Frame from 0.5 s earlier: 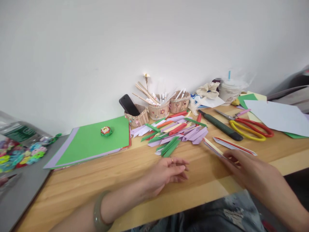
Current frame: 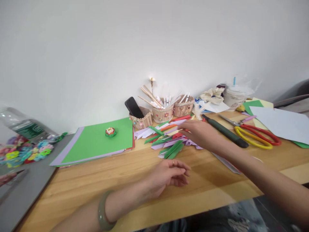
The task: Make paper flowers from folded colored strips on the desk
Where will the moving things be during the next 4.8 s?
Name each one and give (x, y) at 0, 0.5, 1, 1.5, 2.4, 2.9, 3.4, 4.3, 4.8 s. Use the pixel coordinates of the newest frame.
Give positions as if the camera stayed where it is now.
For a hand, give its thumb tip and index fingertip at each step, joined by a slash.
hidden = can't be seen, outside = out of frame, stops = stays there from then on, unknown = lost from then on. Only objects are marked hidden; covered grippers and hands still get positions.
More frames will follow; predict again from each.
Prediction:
stack of folded orange and lavender strips: hidden hidden hidden (150, 134) (155, 139) (146, 129) (141, 133) (151, 134) (149, 132)
left hand: (188, 171)/(189, 170) (186, 172)/(188, 171) (164, 143)/(162, 143) (154, 134)/(154, 136) (158, 136)/(157, 134) (156, 132)/(155, 129) (144, 131)/(145, 129) (153, 134)/(151, 133) (152, 133)/(149, 134)
right hand: (181, 131)/(179, 132) (165, 127)/(164, 121) (165, 131)/(164, 132) (156, 139)/(156, 136) (162, 128)/(161, 123) (156, 133)/(155, 132) (158, 137)/(161, 139) (157, 138)/(152, 135) (153, 136)/(152, 131)

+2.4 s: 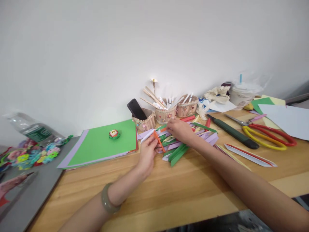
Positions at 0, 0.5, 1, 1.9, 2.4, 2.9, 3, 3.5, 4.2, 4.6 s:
stack of folded orange and lavender strips: (159, 141) (149, 131) (144, 135) (154, 136) (152, 134) (156, 134) (157, 130) (146, 125) (152, 129) (151, 129)
left hand: (161, 139)/(161, 136) (159, 134)/(158, 131) (147, 133)/(148, 131) (156, 136)/(154, 136) (155, 135)/(153, 136) (157, 135)/(156, 133) (157, 132)/(156, 132) (146, 125)/(144, 125) (152, 129)/(151, 129) (153, 132)/(152, 132)
right hand: (166, 130)/(164, 125) (159, 135)/(158, 134) (162, 139)/(164, 141) (160, 140)/(155, 137) (157, 138)/(155, 133) (157, 137)/(158, 135) (157, 135)/(158, 134) (157, 130)/(154, 129) (160, 129)/(160, 131) (156, 137)/(157, 137)

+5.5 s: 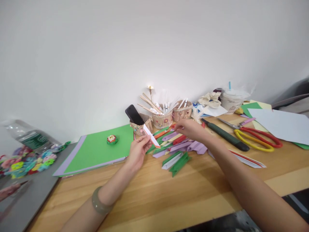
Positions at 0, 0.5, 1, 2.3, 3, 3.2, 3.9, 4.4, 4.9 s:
stack of folded orange and lavender strips: (152, 136) (153, 136) (152, 137) (155, 139) (155, 141) (156, 143) (155, 141) (153, 137) (150, 137)
left hand: (151, 136)/(151, 137) (153, 137)/(151, 138) (153, 137)/(152, 137) (157, 138)/(156, 133) (157, 138)/(160, 137) (157, 138)/(160, 138) (159, 140)/(160, 138) (155, 137)/(155, 131) (154, 137)/(149, 136)
right hand: (173, 132)/(173, 133) (176, 137)/(174, 134) (175, 135)/(173, 134) (153, 137)/(153, 143) (156, 159)/(148, 128) (158, 162)/(147, 128) (155, 155)/(148, 127) (155, 141)/(160, 147) (160, 140)/(159, 146)

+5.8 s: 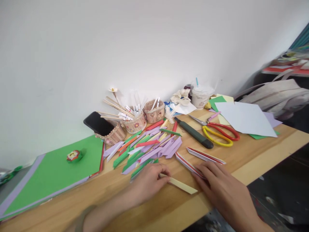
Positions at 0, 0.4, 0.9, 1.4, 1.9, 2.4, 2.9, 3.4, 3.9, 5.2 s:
stack of folded lavender, red and yellow strips: (190, 166) (190, 163) (186, 167) (184, 164) (181, 164) (185, 158) (178, 162) (181, 160) hidden hidden
stack of folded orange and lavender strips: (179, 184) (177, 175) (166, 170) (179, 174) (180, 175) (177, 166) (176, 167) (172, 160) (152, 214) (152, 214)
folded pale yellow paper strip: hidden hidden hidden hidden hidden hidden hidden hidden (188, 152) (132, 187)
left hand: (169, 179)/(171, 180) (168, 172)/(170, 172) (173, 172)/(178, 166) (176, 168)/(177, 161) (168, 164)/(173, 161) (169, 162)/(171, 155) (170, 157)/(173, 158) (178, 161)/(176, 155) (179, 149)/(179, 146) (130, 177)/(129, 170)
right hand: (197, 173)/(196, 170) (206, 174)/(196, 165) (194, 168)/(193, 172) (192, 167)/(196, 174) (194, 171)/(189, 171) (193, 162)/(194, 167) (183, 164)/(178, 162) (183, 165)/(179, 163) (184, 163)/(186, 175) (168, 190)/(159, 183)

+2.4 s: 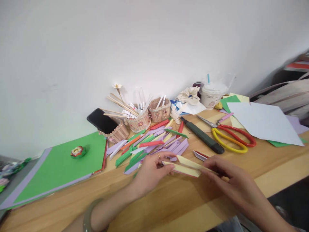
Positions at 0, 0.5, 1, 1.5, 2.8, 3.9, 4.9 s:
stack of folded lavender, red and yellow strips: (194, 165) (186, 170) (190, 169) hidden hidden hidden hidden
stack of folded orange and lavender strips: (182, 169) (181, 171) (177, 163) (154, 220) (154, 220) hidden (143, 183)
folded pale yellow paper strip: hidden hidden hidden (201, 161) (131, 197) (81, 212) (81, 212)
left hand: (174, 167)/(176, 158) (176, 162)/(178, 163) (184, 168)/(183, 160) (186, 154)/(186, 150) (131, 180)/(131, 172) (133, 208)/(135, 210) (143, 197)/(150, 183)
right hand: (201, 169)/(202, 174) (190, 170)/(184, 167) (190, 171)/(184, 167) (191, 169)/(193, 182) (172, 199)/(162, 189) unknown

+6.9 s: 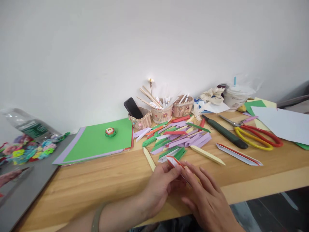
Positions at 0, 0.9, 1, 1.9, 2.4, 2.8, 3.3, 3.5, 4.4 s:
stack of folded orange and lavender strips: (179, 168) (186, 176) (188, 180) (188, 186) (190, 183) (190, 182) (191, 184) (188, 181) (186, 177)
folded pale yellow paper strip: (208, 155) (208, 155) (208, 155) (208, 155) (201, 154) (193, 177) (188, 174) stops
left hand: (182, 165)/(186, 167) (182, 168)/(184, 167) (182, 167)/(183, 165) (187, 171)/(192, 173) (188, 174)/(185, 175) (188, 172)/(180, 170) (188, 172)/(177, 169) (187, 171)/(180, 167) (186, 167)/(190, 166)
right hand: (183, 191)/(180, 169) (190, 190)/(182, 175) (191, 196)/(184, 174) (191, 222)/(183, 158) (209, 157)/(206, 155) (192, 178)/(186, 184) (189, 182)/(187, 209) (188, 186)/(188, 204) (196, 202)/(192, 162)

